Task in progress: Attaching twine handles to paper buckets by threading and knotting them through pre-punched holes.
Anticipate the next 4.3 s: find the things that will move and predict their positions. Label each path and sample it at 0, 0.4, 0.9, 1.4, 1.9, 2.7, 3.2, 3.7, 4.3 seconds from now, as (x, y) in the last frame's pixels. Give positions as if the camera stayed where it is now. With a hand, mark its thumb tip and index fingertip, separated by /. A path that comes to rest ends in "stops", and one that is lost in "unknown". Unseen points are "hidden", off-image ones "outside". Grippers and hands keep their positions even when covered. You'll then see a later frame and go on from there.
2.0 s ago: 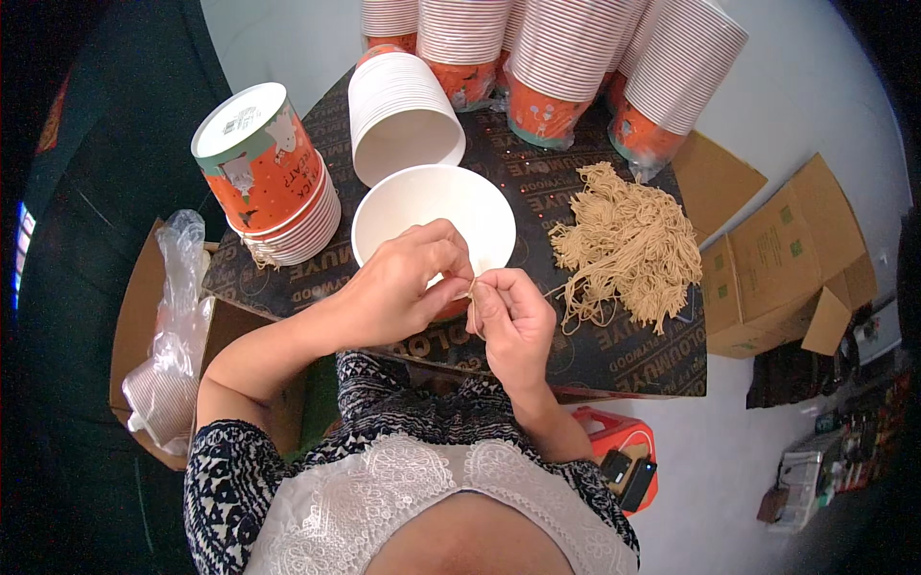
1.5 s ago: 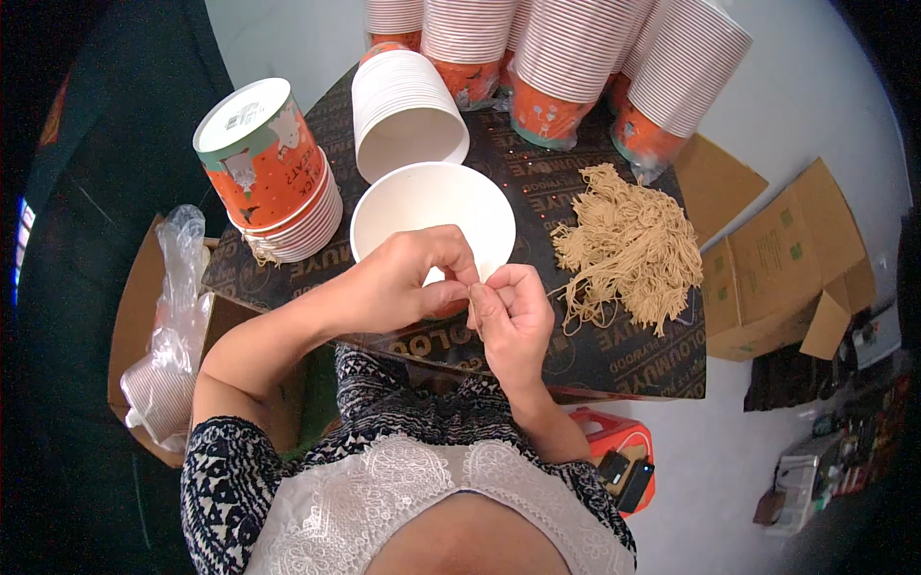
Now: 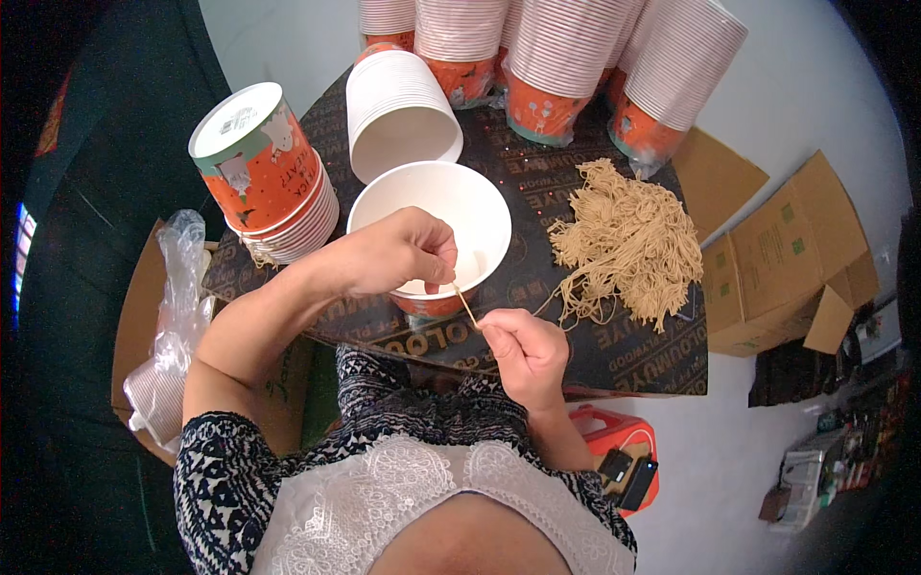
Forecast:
orange Halloween paper bucket: (439, 213) (431, 235) (417, 217) (430, 222) (430, 222) (430, 222) (429, 228) stops
piece of tan twine: (469, 310) (500, 301) (554, 243) (531, 225) (534, 241) (484, 294) (485, 296) (490, 296) (483, 300)
left hand: (444, 282)/(443, 282) (376, 226)/(404, 218) (398, 268)/(382, 261) (499, 291)/(516, 273) (492, 344)/(487, 345) (430, 326)/(430, 324) (392, 286)/(393, 268) (461, 317)/(436, 353) (440, 328)/(430, 335)
right hand: (487, 322)/(484, 319) (520, 312)/(512, 297) (649, 391)/(619, 347) (631, 310)/(588, 249) (568, 301)/(568, 261) (463, 337)/(467, 333) (489, 311)/(497, 309) (473, 334)/(483, 327) (457, 334)/(464, 330)

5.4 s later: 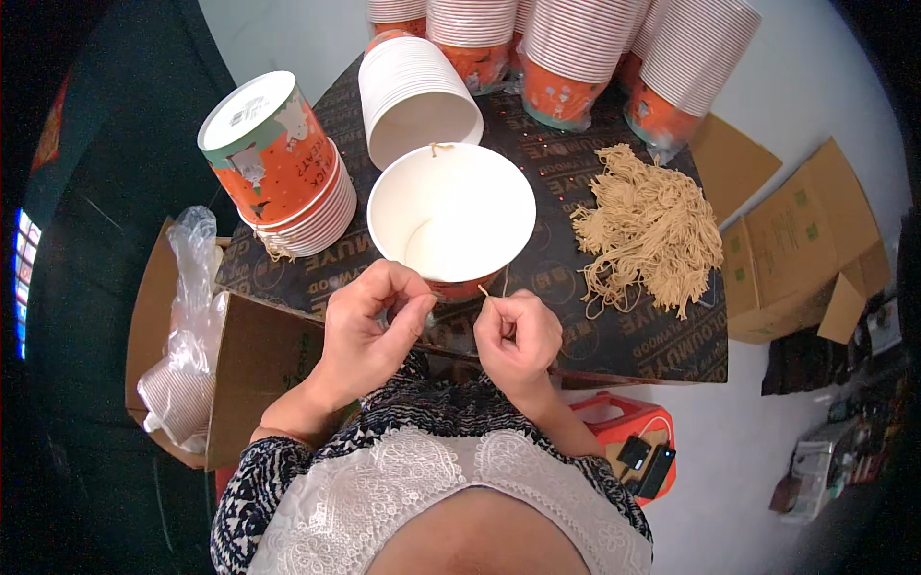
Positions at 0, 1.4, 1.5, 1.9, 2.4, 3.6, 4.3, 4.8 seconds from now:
orange Halloween paper bucket: (452, 220) (448, 198) (452, 194) (457, 193) (457, 191) stops
piece of tan twine: (504, 285) (482, 276) (505, 268) (510, 235) (507, 259) (503, 248) (507, 231) (507, 234)
left hand: (426, 301)/(420, 299) (461, 258)/(452, 254) (460, 251)/(450, 249) (461, 256)/(458, 256) (472, 267)/(469, 264) (489, 262)/(481, 263) (485, 267)/(483, 262) (490, 271)/(487, 263)
right hand: (482, 301)/(493, 308) (491, 281)/(498, 276) (523, 267)/(528, 261) (517, 228)/(517, 214) (518, 244)/(517, 227) (512, 240)/(505, 216) (509, 265)/(511, 252) (501, 269)/(509, 261)

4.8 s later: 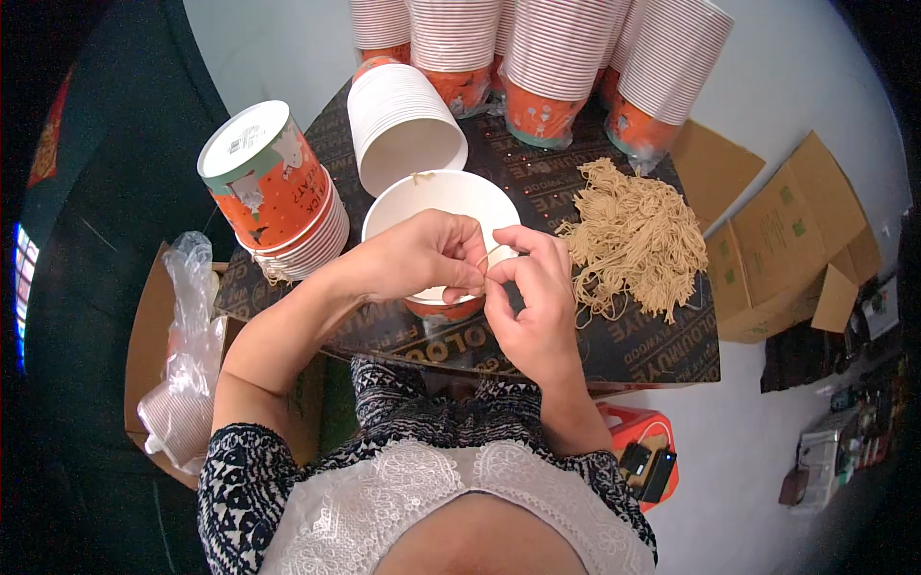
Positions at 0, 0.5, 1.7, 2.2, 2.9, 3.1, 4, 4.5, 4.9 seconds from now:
orange Halloween paper bucket: (449, 208) (448, 209) (437, 211) (443, 217) (454, 225) (455, 225) (455, 231) (456, 237) (456, 238)
piece of tan twine: (494, 252) (489, 251) (495, 242) (494, 249) (493, 254) (493, 247) (480, 282) (471, 303) (471, 301)
left hand: (480, 287)/(476, 279) (477, 281)/(475, 274) (475, 290)/(472, 283) (460, 280)/(458, 273) (462, 280)/(461, 270) (460, 280)/(455, 272) (460, 290)/(455, 284) (451, 306)/(455, 300) (452, 311)/(455, 305)
right hand: (490, 285)/(497, 277) (497, 290)/(504, 284) (500, 287)/(500, 278) (487, 284)/(483, 272) (482, 277)/(481, 268) (478, 282)/(483, 275) (488, 293)/(493, 291) (484, 296)/(485, 294) (484, 297)/(486, 295)

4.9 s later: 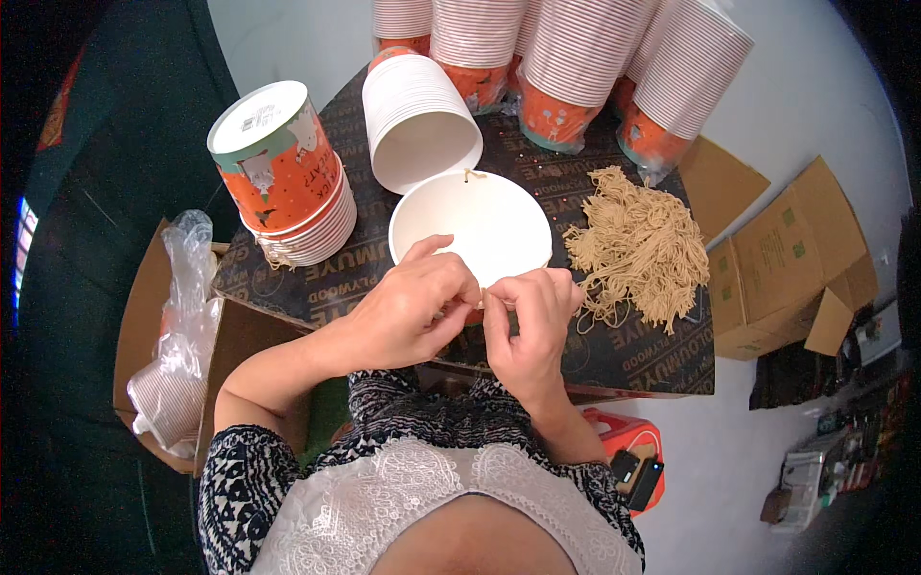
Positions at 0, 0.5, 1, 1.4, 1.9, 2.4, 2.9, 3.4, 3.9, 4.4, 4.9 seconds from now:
orange Halloween paper bucket: (471, 234) (471, 234) (469, 235) (471, 234) (474, 234) (475, 235) (485, 237) (494, 233) (493, 233) (452, 255) (239, 324)
piece of tan twine: (481, 299) (477, 301) (475, 301) (476, 297) (472, 293) (487, 293) (502, 298) (502, 287) (496, 292) (449, 325) (234, 417)
left hand: (460, 308)/(465, 302) (465, 298)/(464, 294) (462, 302)/(464, 293) (467, 308)/(463, 294) (461, 304)/(458, 302) (451, 308)/(453, 307) (481, 329)/(476, 300) (488, 302)/(487, 295) (464, 301)/(464, 299) (383, 228)/(362, 227) (169, 301)/(164, 319)
right hand: (494, 296)/(496, 293) (480, 310)/(484, 301) (483, 302)/(487, 301) (483, 297)/(487, 298) (475, 303)/(480, 299) (502, 285)/(509, 278) (514, 279)/(520, 278) (510, 283)/(516, 283) (511, 279)/(519, 278) (472, 324)/(480, 321) (515, 340)/(509, 319)

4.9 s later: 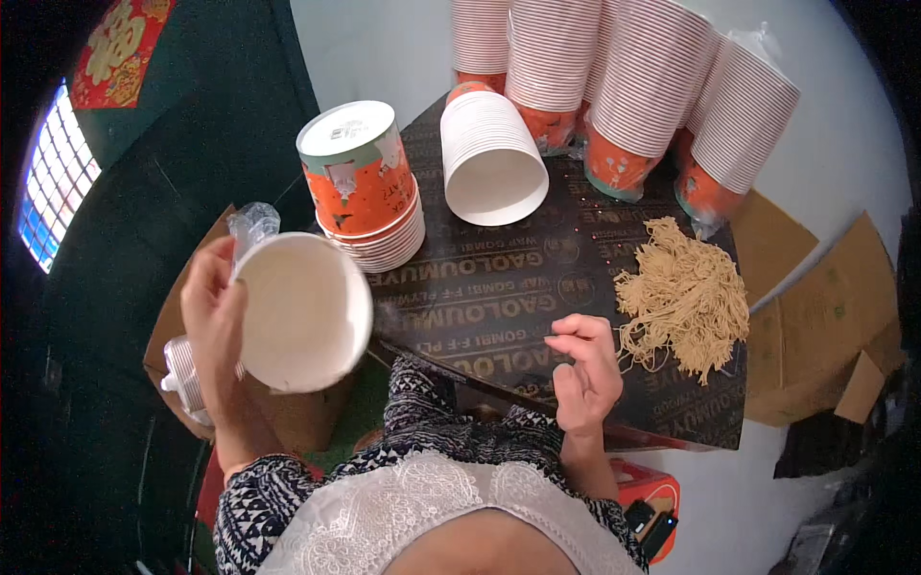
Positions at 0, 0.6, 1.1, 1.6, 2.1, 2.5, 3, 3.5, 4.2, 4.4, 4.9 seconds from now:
orange Halloween paper bucket: (299, 312) (307, 113) (335, 130) (365, 139) (355, 159) stops
orange Halloween paper bucket: (495, 184) (495, 184) (495, 184) (495, 184) (505, 187) (502, 189) (503, 213) (502, 239) (507, 262) stops
piece of tan twine: hidden hidden hidden hidden hidden hidden hidden (617, 367) (538, 344) (532, 343) (583, 357)
left hand: (238, 275)/(230, 289) (381, 114)/(382, 99) (447, 186)/(450, 175) (378, 88)/(345, 66) (473, 167)/(480, 154) (470, 155)/(475, 148) (483, 172)/(474, 163) (441, 197)/(438, 205) (435, 212)/(432, 207) (461, 300)/(481, 289) (478, 365)/(480, 363)
right hand: (555, 366)/(552, 345) (577, 355)/(567, 357) (581, 348)/(570, 351) (593, 350)/(582, 352) (610, 354)/(600, 357) (679, 366)/(667, 367) (681, 362)/(672, 363) (623, 375)/(629, 371) (543, 357)/(552, 358) (541, 356)/(547, 359) (507, 378)/(510, 372)

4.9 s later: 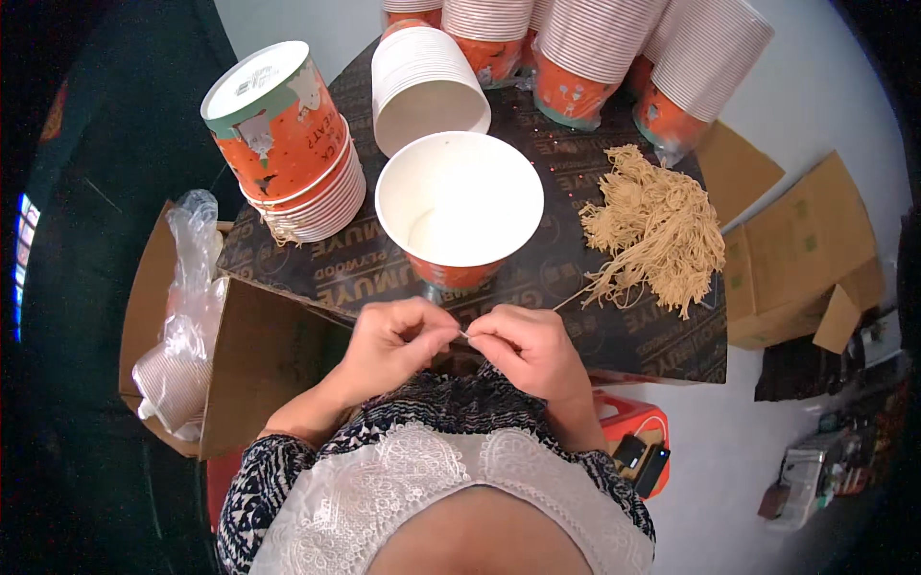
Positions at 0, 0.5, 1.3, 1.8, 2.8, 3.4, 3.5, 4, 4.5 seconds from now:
orange Halloween paper bucket: (459, 210) (456, 207) (478, 231) (476, 212) (470, 223) (453, 229) (451, 229) (455, 230) (458, 239)
piece of tan twine: (558, 305) (551, 269) (536, 212) (532, 268) (507, 326) (576, 284) (576, 281) (576, 280) (529, 210)
left hand: (442, 328)/(445, 325) (411, 226)/(407, 218) (450, 205)/(441, 203) (448, 280)/(442, 268) (484, 309)/(486, 297) (471, 319)/(473, 314) (470, 319)/(475, 315) (473, 317)/(473, 317) (547, 105)/(549, 105)
right hand: (477, 338)/(479, 331) (563, 279)/(558, 271) (532, 228)/(534, 207) (526, 268)/(527, 256) (511, 326)/(511, 317) (497, 335)/(492, 321) stops

